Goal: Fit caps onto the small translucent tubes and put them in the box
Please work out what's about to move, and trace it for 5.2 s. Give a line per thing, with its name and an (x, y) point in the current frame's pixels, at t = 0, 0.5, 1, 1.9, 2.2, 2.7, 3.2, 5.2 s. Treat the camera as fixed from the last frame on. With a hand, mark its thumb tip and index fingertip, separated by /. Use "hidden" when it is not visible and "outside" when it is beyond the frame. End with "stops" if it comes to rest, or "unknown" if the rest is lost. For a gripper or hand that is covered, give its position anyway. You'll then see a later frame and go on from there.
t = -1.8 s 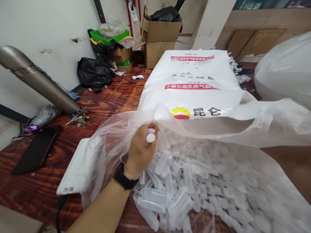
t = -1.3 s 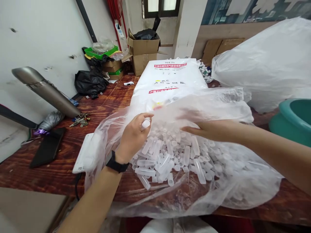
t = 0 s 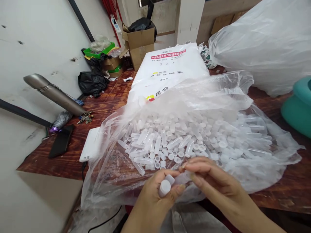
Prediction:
bunch of translucent tubes: (167, 184) (178, 204) (180, 204) (176, 169) (166, 166) (166, 177) (169, 178) (169, 179)
small translucent tube: hidden (185, 178) (185, 178) (183, 166) (177, 169) (181, 173) (184, 174) (186, 176)
small translucent cap: hidden hidden hidden hidden (204, 167) (195, 178) (198, 181) (201, 183)
left hand: (182, 184)/(181, 179) (188, 200)/(190, 190) (193, 202)/(191, 196) (188, 172)/(184, 170) (180, 162)/(178, 162) (178, 170)/(180, 166) (182, 170)/(178, 167) (184, 172)/(181, 169)
right hand: (195, 177)/(186, 170) (200, 200)/(187, 177) (203, 206)/(188, 190) (206, 166)/(193, 160) (204, 170)/(195, 162) (198, 175)/(192, 172) (199, 178)/(188, 165) (201, 188)/(195, 164)

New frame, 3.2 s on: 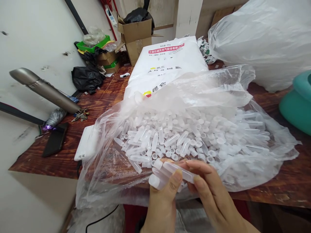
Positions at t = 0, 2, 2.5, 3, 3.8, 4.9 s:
bunch of translucent tubes: (164, 176) (165, 177) (129, 197) hidden hidden hidden
bunch of translucent tubes: hidden hidden hidden hidden (144, 166) (164, 180)
small translucent tube: (180, 172) (182, 173) (148, 193) hidden hidden hidden
small translucent cap: (194, 179) (197, 180) (159, 199) hidden hidden hidden
small translucent cap: hidden hidden hidden hidden (197, 154) (178, 180)
left hand: (178, 167)/(174, 164) (180, 170)/(177, 167) (144, 185)/(139, 178) (52, 218)/outside (149, 168)/(148, 163) (166, 177)/(158, 174)
right hand: (196, 176)/(184, 162) (197, 185)/(192, 161) (194, 195)/(185, 169) (212, 175)/(199, 162) (202, 164)/(194, 158) (181, 185)/(183, 188)

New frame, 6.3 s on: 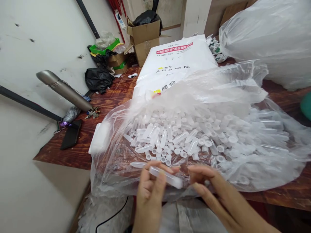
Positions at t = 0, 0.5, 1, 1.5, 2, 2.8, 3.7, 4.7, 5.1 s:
bunch of translucent tubes: (166, 177) (164, 179) (163, 180) (168, 189) (167, 193) (150, 161) (172, 190) (185, 196) (186, 195)
small translucent tube: (139, 165) (141, 165) (175, 175) (184, 181) (183, 187) hidden hidden hidden hidden
left hand: (160, 170)/(159, 166) (140, 165)/(142, 165) (177, 179)/(178, 171) (185, 186)/(184, 180) (187, 192)/(183, 188) (156, 160)/(155, 158) (180, 186)/(178, 181) (189, 186)/(189, 183) (190, 190)/(192, 181)
right hand: (198, 184)/(189, 171) (193, 163)/(186, 158) (191, 172)/(184, 166) (192, 186)/(182, 171) (188, 194)/(176, 180) (189, 163)/(184, 159) (190, 188)/(177, 174) (201, 188)/(185, 175) (200, 190)/(188, 169)

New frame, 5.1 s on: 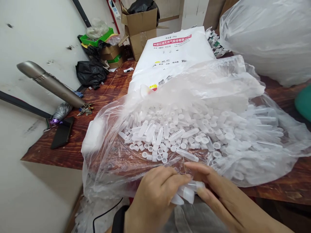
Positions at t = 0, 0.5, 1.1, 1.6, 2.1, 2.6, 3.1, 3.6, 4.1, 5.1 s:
bunch of translucent tubes: (183, 195) (187, 197) (189, 161) (180, 165) (184, 183) (190, 191) (184, 160) (183, 140) (176, 173) (182, 196)
small translucent tube: (187, 155) (187, 155) (191, 158) (194, 161) (198, 175) (200, 177) hidden hidden hidden hidden
left hand: (187, 189)/(189, 180) (190, 186)/(193, 181) (175, 158)/(184, 158) (190, 167)/(190, 161) (184, 177)/(191, 172) (193, 186)/(197, 182) (185, 157)/(185, 153) (173, 142)/(177, 138) (187, 177)/(187, 167) (183, 184)/(186, 177)
right hand: (197, 189)/(185, 167) (197, 190)/(183, 180) (198, 151)/(186, 145) (208, 161)/(198, 150) (206, 178)/(189, 167) (210, 184)/(196, 169) (211, 166)/(200, 152) (208, 154)/(197, 147) (207, 169)/(196, 159) (199, 180)/(189, 175)

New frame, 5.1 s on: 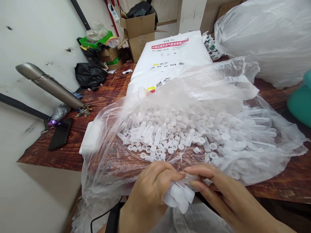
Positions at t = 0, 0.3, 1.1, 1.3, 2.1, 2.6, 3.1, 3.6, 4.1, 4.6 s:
bunch of translucent tubes: (179, 195) (176, 200) (180, 205) (179, 207) hidden hidden hidden hidden hidden hidden
small translucent tube: hidden hidden hidden hidden hidden hidden (161, 148) (170, 171) (176, 174) (175, 175)
left hand: (180, 184)/(183, 177) (178, 185)/(184, 178) (181, 190)/(185, 183) (182, 193)/(184, 185) unknown
right hand: (195, 180)/(186, 174) (199, 187)/(192, 182) (199, 194)/(185, 170) (197, 194)/(183, 173) (202, 158)/(190, 151) (192, 157)/(184, 153) (191, 155)/(181, 153) (191, 175)/(180, 172) (189, 180)/(179, 161) (182, 181)/(173, 167)

